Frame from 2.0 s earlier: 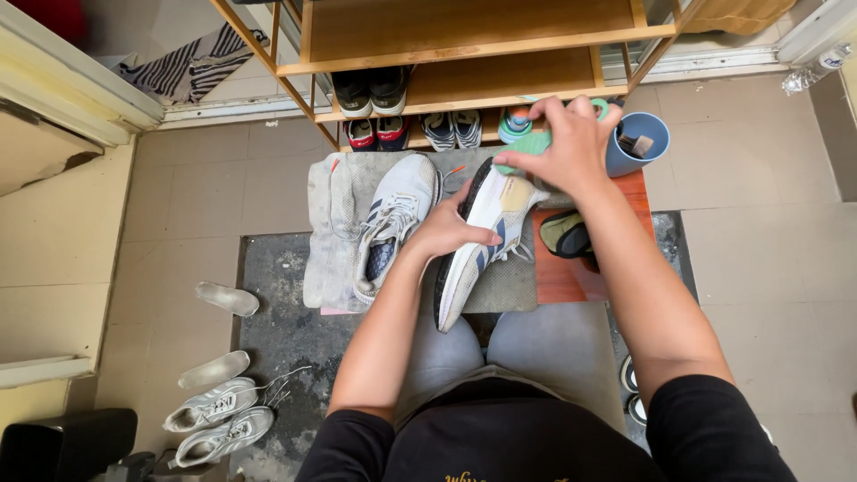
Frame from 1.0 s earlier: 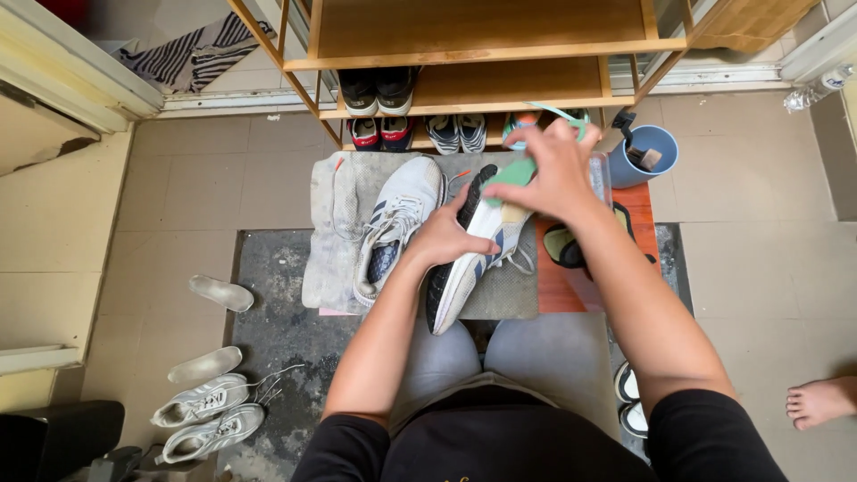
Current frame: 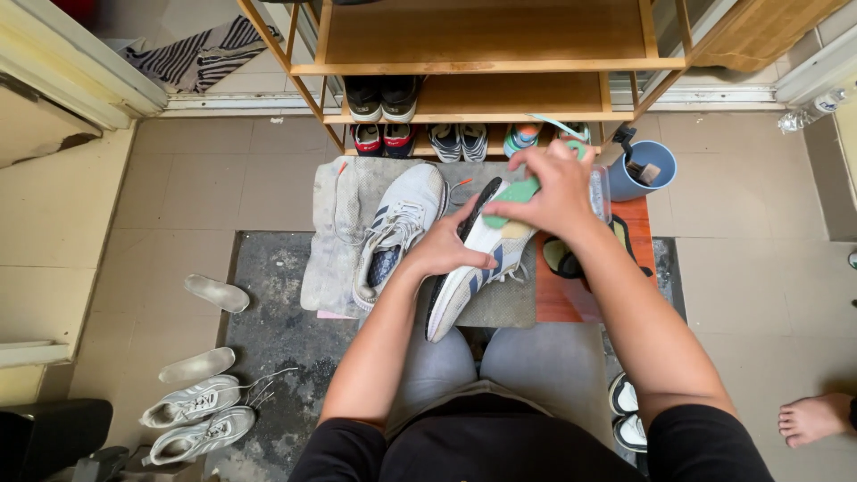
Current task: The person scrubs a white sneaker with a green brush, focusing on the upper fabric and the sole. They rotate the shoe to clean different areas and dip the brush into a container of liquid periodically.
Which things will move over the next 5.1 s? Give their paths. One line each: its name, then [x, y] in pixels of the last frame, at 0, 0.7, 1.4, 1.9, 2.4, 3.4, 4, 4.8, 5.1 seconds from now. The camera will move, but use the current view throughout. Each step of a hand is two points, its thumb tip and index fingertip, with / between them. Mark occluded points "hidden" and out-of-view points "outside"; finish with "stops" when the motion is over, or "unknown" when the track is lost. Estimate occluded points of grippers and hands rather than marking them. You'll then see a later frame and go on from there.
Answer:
green scrub brush: [520, 194] [515, 190] [537, 164] [541, 183] [533, 187] [491, 238] [503, 220] [506, 202] [507, 205]
left hand: [492, 268]/[476, 200] [485, 271]/[481, 196] [479, 270]/[466, 197] [472, 271]/[468, 201] [473, 267]/[463, 195] [475, 260]/[452, 191] [477, 257]/[453, 189] [483, 254]/[455, 186] [486, 253]/[456, 186]
right hand: [484, 207]/[515, 172] [479, 198]/[516, 182] [517, 156]/[548, 165] [520, 189]/[542, 176] [516, 190]/[538, 169] [488, 250]/[476, 226] [501, 233]/[494, 206] [502, 217]/[497, 191] [503, 221]/[498, 192]

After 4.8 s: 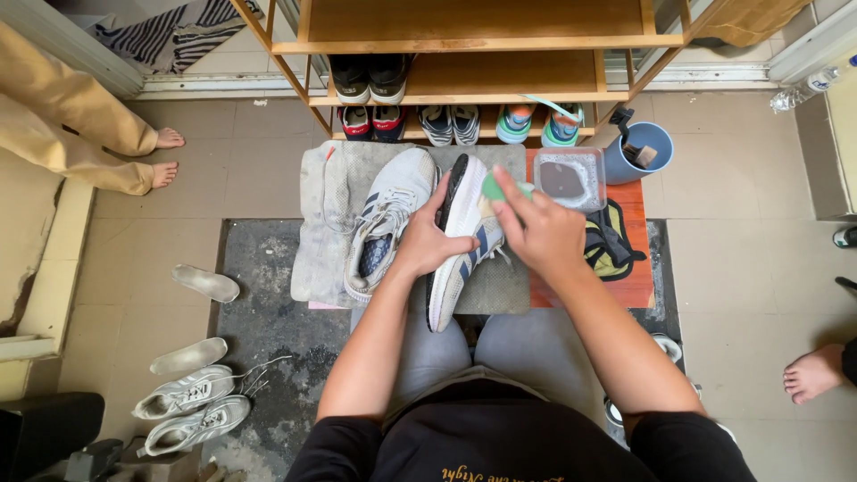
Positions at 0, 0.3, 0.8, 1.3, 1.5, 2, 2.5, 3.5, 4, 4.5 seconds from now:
green scrub brush: [502, 189] [503, 191] [508, 190] [491, 205] [504, 185] [504, 203] [499, 191] [508, 189] [475, 217] [476, 222]
left hand: [479, 242]/[449, 172] [481, 241]/[451, 172] [478, 242]/[449, 176] [475, 238]/[441, 176] [480, 243]/[450, 181] [475, 242]/[445, 179] [483, 248]/[454, 184] [470, 256]/[443, 189] stops
right hand: [498, 204]/[493, 177] [499, 208]/[494, 178] [506, 207]/[501, 179] [490, 220]/[483, 194] [499, 201]/[494, 173] [501, 220]/[495, 193] [494, 208]/[490, 178] [507, 206]/[503, 174] [475, 235]/[468, 203] [477, 236]/[466, 205]

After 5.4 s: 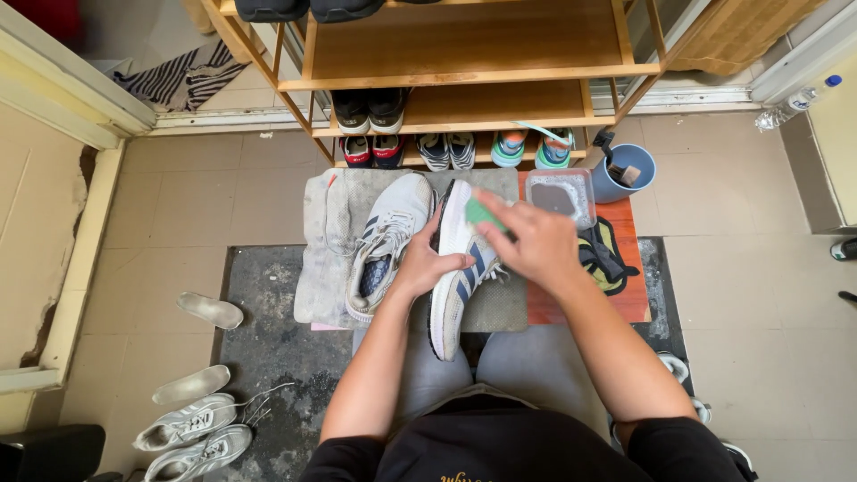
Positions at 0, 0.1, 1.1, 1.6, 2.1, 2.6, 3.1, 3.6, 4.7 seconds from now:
white sneaker with blue stripes: [459, 260] [459, 255] [464, 255] [463, 256] [467, 253] [471, 247] [475, 231] [468, 219] [460, 229]
green scrub brush: [483, 214] [487, 216] [501, 187] [504, 209] [496, 222] [501, 188] [520, 181] [492, 204] [471, 226]
left hand: [469, 258]/[444, 202] [467, 255]/[440, 201] [469, 258]/[443, 200] [474, 260]/[449, 199] [473, 255]/[450, 196] [481, 248]/[450, 190] [492, 221]/[466, 181] [464, 180]/[460, 170] [433, 192]/[434, 197]
right hand: [480, 231]/[473, 201] [482, 228]/[477, 202] [496, 199]/[495, 170] [496, 220]/[490, 193] [489, 235]/[482, 205] [495, 202]/[492, 171] [514, 193]/[515, 164] [488, 215]/[481, 189] [471, 240]/[461, 213]

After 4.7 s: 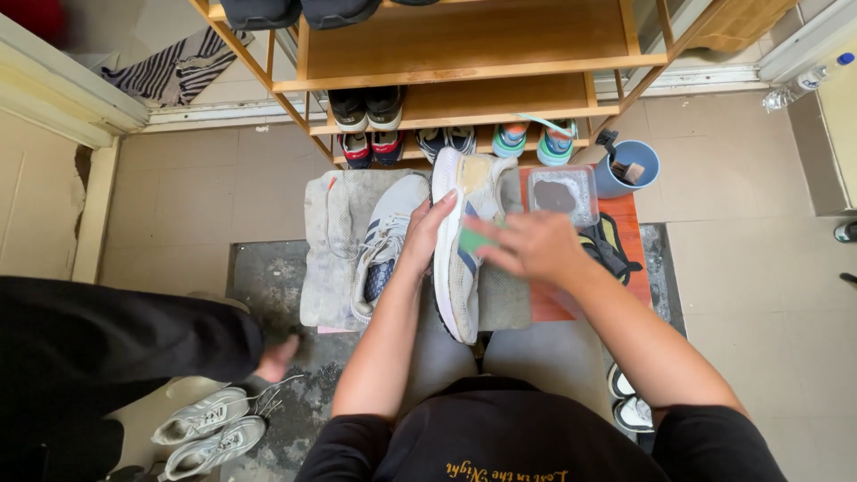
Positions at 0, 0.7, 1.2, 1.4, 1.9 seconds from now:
green scrub brush: [475, 240] [479, 240] [471, 273] [491, 218] [463, 281]
left hand: [435, 202]/[436, 206] [453, 202]/[452, 198] [456, 197]/[451, 189] [448, 199]/[446, 195] [448, 195]/[450, 197]
right hand: [476, 254]/[465, 227] [479, 257]/[466, 224] [471, 290]/[452, 254] [490, 233]/[491, 200] [465, 298]/[456, 269]

